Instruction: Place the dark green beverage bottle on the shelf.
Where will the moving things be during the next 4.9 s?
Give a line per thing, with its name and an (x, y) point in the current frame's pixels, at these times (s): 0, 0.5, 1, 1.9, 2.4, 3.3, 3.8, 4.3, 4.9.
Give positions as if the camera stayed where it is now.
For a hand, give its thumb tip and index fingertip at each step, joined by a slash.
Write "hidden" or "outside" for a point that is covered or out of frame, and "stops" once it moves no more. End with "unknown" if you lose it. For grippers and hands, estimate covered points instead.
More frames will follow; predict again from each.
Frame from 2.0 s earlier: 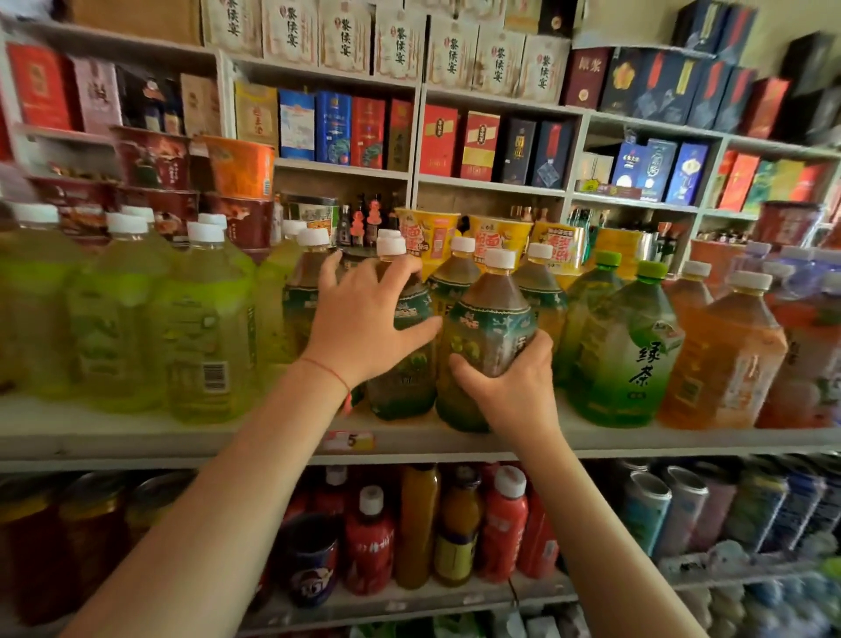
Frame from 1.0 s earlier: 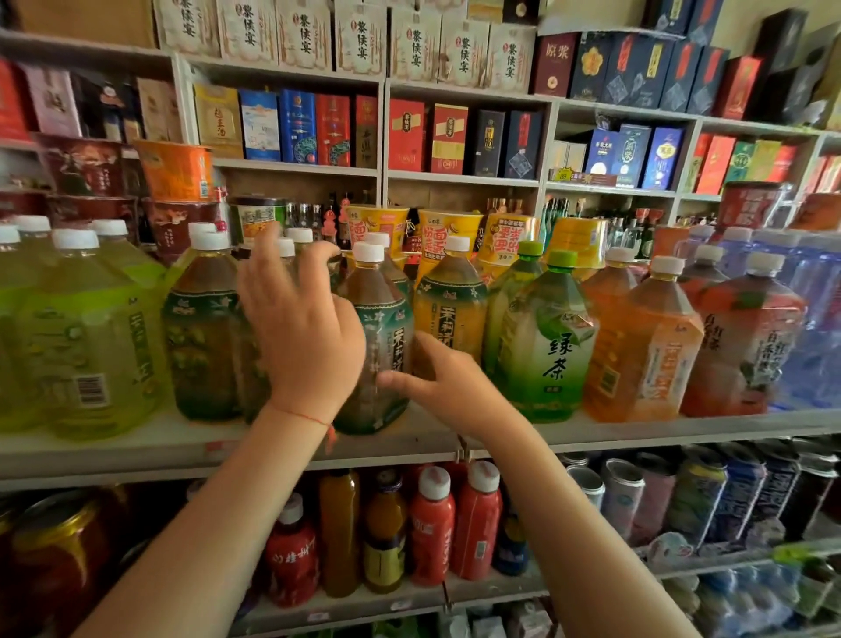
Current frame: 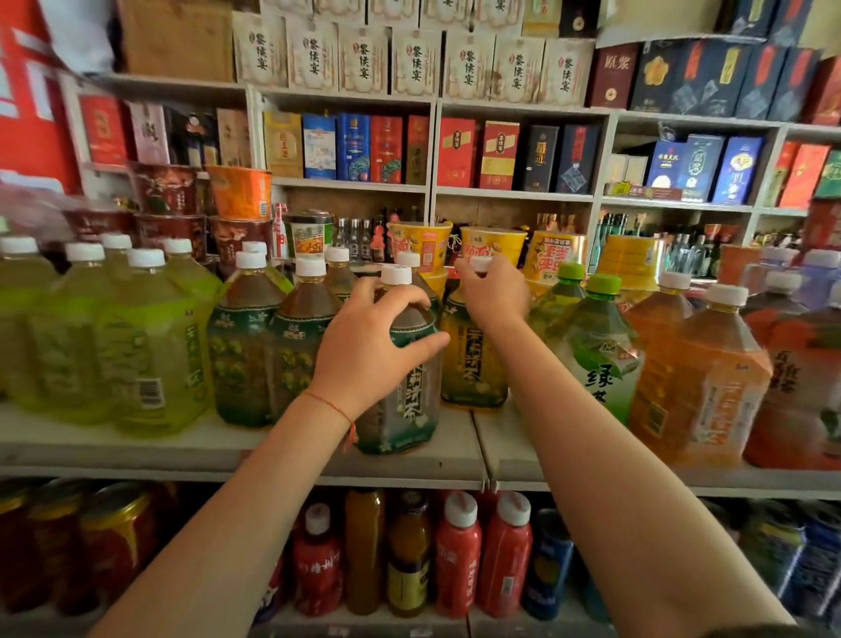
dark green tea bottle: (397, 366) (399, 362) (405, 364) (476, 360) (467, 359) stops
dark green tea bottle: (306, 347) (306, 347) (306, 347) (306, 347) (306, 347) (361, 357) (368, 353) (369, 352) (380, 356)
dark green tea bottle: (474, 337) (458, 336) (451, 290) stops
left hand: (446, 337)/(426, 303) (441, 331)/(423, 305) (433, 320)/(398, 262) (449, 328)/(434, 322) (457, 330)/(436, 312) (376, 363)/(326, 297) (391, 341)/(349, 310) (387, 344)/(356, 318) (399, 350)/(372, 330)
right hand: (462, 256)/(479, 270) (438, 267)/(449, 278) (471, 269)/(477, 268) (479, 304)/(486, 303) (481, 304)/(497, 288) (330, 291)/(367, 290) (361, 224)/(402, 254) (390, 268)/(393, 275) (342, 220)/(337, 237)

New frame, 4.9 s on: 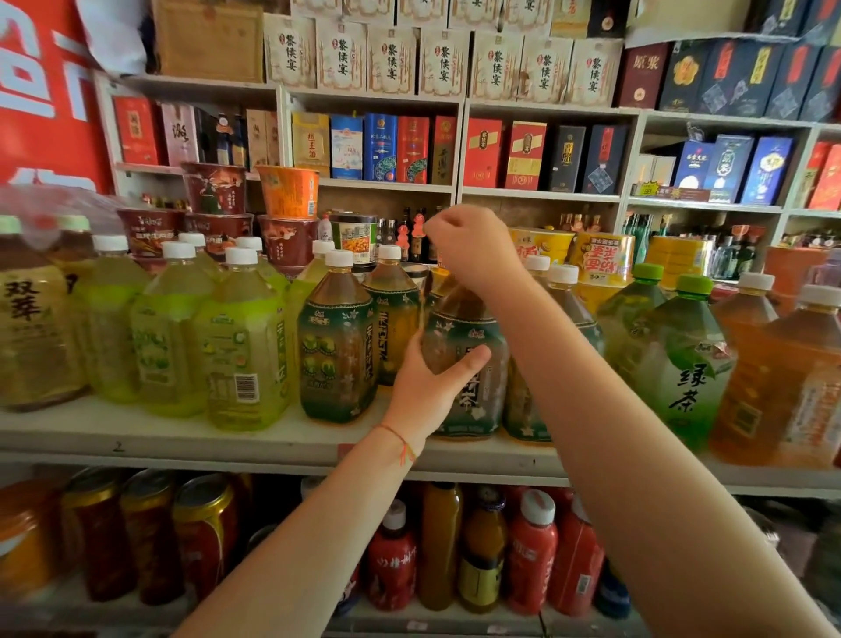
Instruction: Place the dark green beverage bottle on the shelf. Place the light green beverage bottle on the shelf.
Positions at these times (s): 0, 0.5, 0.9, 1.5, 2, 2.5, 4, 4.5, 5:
dark green tea bottle: (338, 339) (338, 342) (311, 343) (307, 349) (307, 349) (304, 351) (387, 351) stops
dark green tea bottle: (393, 310) (393, 310) (393, 310) (388, 322) (392, 322) (391, 324) (353, 303) stops
light green drink bottle: (244, 342) (244, 342) (244, 342) (244, 342) (244, 342) (244, 342) (244, 342) (254, 341) (208, 314)
left hand: (491, 349)/(451, 329) (312, 329)/(306, 296) (316, 300)/(291, 274) (335, 320)/(339, 290) (333, 325)/(335, 298) (327, 326)/(326, 297) (350, 354)/(354, 301) (179, 345)/(151, 274) (156, 323)/(166, 283)
right hand: (434, 220)/(423, 237) (319, 299)/(363, 285) (300, 349)/(333, 309) (379, 269)/(394, 243) (361, 264)/(391, 260) (373, 253)/(380, 268) (368, 260)/(378, 242) (195, 347)/(273, 283) (130, 288)/(232, 240)

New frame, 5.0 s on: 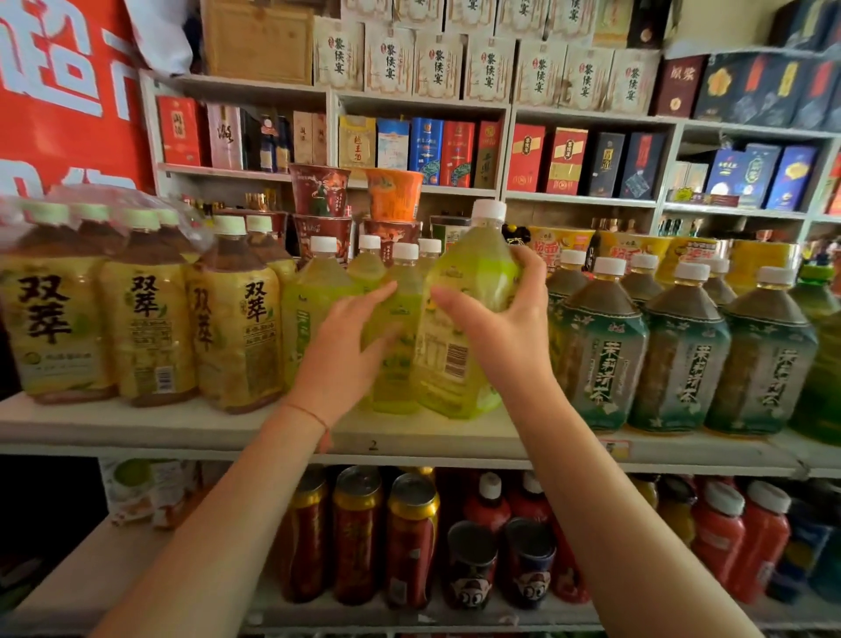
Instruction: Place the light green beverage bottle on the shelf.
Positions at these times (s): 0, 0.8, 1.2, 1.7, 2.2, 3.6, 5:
light green drink bottle: (467, 313) (333, 331) (316, 341) stops
light green drink bottle: (398, 332) (398, 332) (398, 332) (393, 329) (389, 326) (415, 331) (491, 359)
light green drink bottle: (490, 304) (490, 304) (490, 304) (481, 315) (482, 314) (500, 348) hidden
left hand: (399, 323)/(397, 284) (350, 359)/(306, 289) (344, 345)/(278, 281) (454, 297)/(446, 261) (431, 314)/(423, 304) (462, 312)/(407, 238) (509, 246)/(494, 257)
right hand: (433, 288)/(501, 242) (304, 324)/(376, 273) (312, 307)/(354, 275) (484, 301)/(490, 257) (477, 248)/(491, 257) (493, 270)/(502, 278) (488, 273)/(475, 256)

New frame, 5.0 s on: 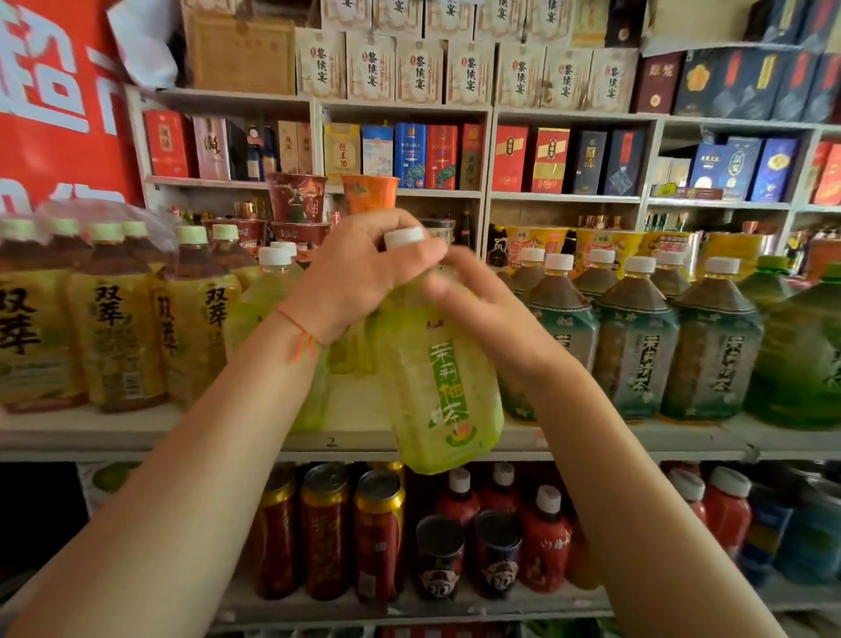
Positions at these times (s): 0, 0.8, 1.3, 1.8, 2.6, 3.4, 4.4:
light green drink bottle: (269, 335) (269, 335) (269, 335) (269, 335) (282, 348) stops
light green drink bottle: (434, 355) (466, 326) (462, 331) (457, 342) (467, 341) stops
light green drink bottle: (392, 294) (392, 294) (392, 294) (392, 294) (392, 294) (373, 307) (347, 327)
left hand: (445, 246)/(432, 258) (462, 323)/(445, 295) (456, 327)/(425, 300) (460, 318)/(427, 296) (315, 301)/(304, 286) stops
right hand: (419, 273)/(419, 257) (460, 293)/(483, 277) (484, 287)/(490, 278) (479, 302)/(482, 286) (377, 374)/(383, 388) (371, 267)/(404, 234) (344, 255)/(363, 282)

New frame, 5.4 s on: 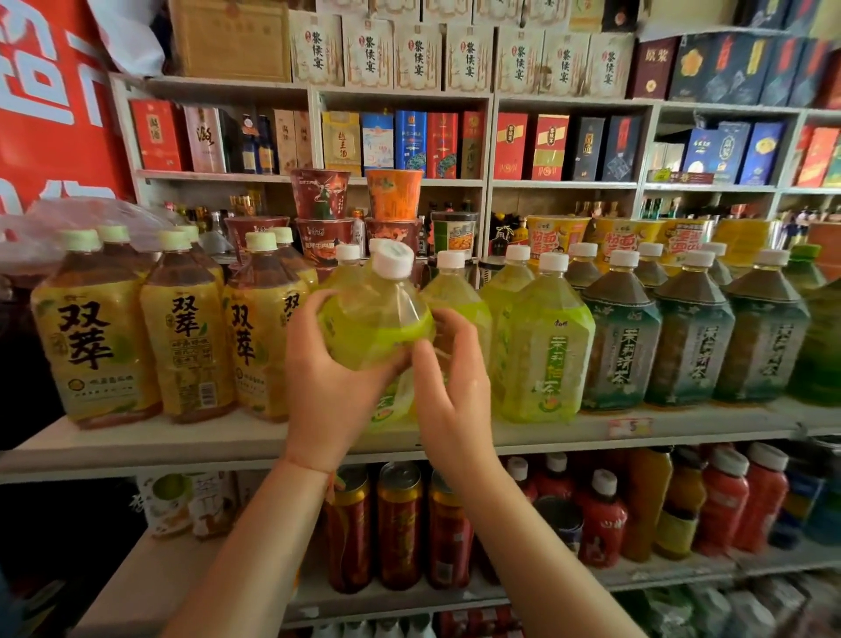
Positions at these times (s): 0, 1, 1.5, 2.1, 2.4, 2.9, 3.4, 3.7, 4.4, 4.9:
light green drink bottle: (377, 335) (472, 355) (452, 335) (448, 330) (447, 336) (458, 339) stops
light green drink bottle: (342, 283) (342, 283) (342, 283) (342, 283) (342, 283) (342, 283) (342, 283) (361, 327) (363, 335) (289, 341)
light green drink bottle: (392, 285) (392, 285) (392, 285) (392, 285) (392, 285) (392, 285) (392, 285) (387, 290) (374, 302) (365, 311)
left hand: (420, 343)/(346, 290) (487, 353)/(441, 300) (458, 321)/(430, 296) (457, 310)/(415, 287) (457, 317)/(410, 294) (455, 312)/(415, 293) (335, 321)/(327, 294) (308, 317)/(287, 272) (299, 308)/(294, 277) (278, 312)/(235, 263)
right hand: (414, 340)/(425, 310) (429, 421)/(497, 357) (416, 396)/(496, 333) (411, 378)/(482, 353) (411, 383)/(501, 319) (428, 393)/(484, 330) (374, 340)/(378, 307) (340, 245)/(359, 236) (306, 229)/(321, 254) (364, 260)/(378, 256)

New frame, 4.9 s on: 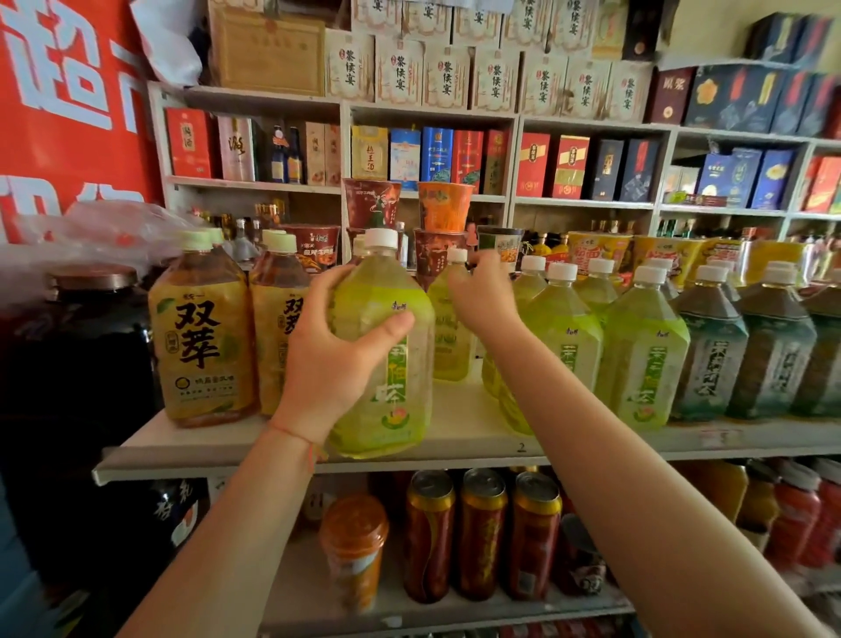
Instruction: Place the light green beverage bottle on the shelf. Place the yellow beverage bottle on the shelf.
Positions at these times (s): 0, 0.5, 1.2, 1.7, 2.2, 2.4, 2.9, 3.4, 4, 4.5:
light green drink bottle: (381, 346) (387, 353) (384, 353) (386, 355) (384, 354) (382, 354) (410, 353) (466, 354) (465, 352) (472, 350)
light green drink bottle: (451, 318) (445, 315) (443, 325) (447, 331) (451, 332) (452, 332) (446, 286) stops
left hand: (412, 315)/(365, 267) (416, 326)/(373, 276) (416, 329)/(372, 279) (414, 330)/(372, 278) (411, 329)/(370, 280) (406, 335)/(358, 300) (425, 345)/(400, 337) (480, 351)/(435, 298) (382, 344)/(372, 320) (312, 317)/(305, 275)
right hand: (455, 268)/(464, 266) (414, 304)/(463, 278) (410, 306)/(454, 282) (420, 282)/(436, 287) (424, 273)/(430, 281) (425, 273)/(431, 281) (423, 312)/(439, 291) (465, 271)/(473, 299) (453, 297)/(477, 258) (343, 256)/(366, 264)

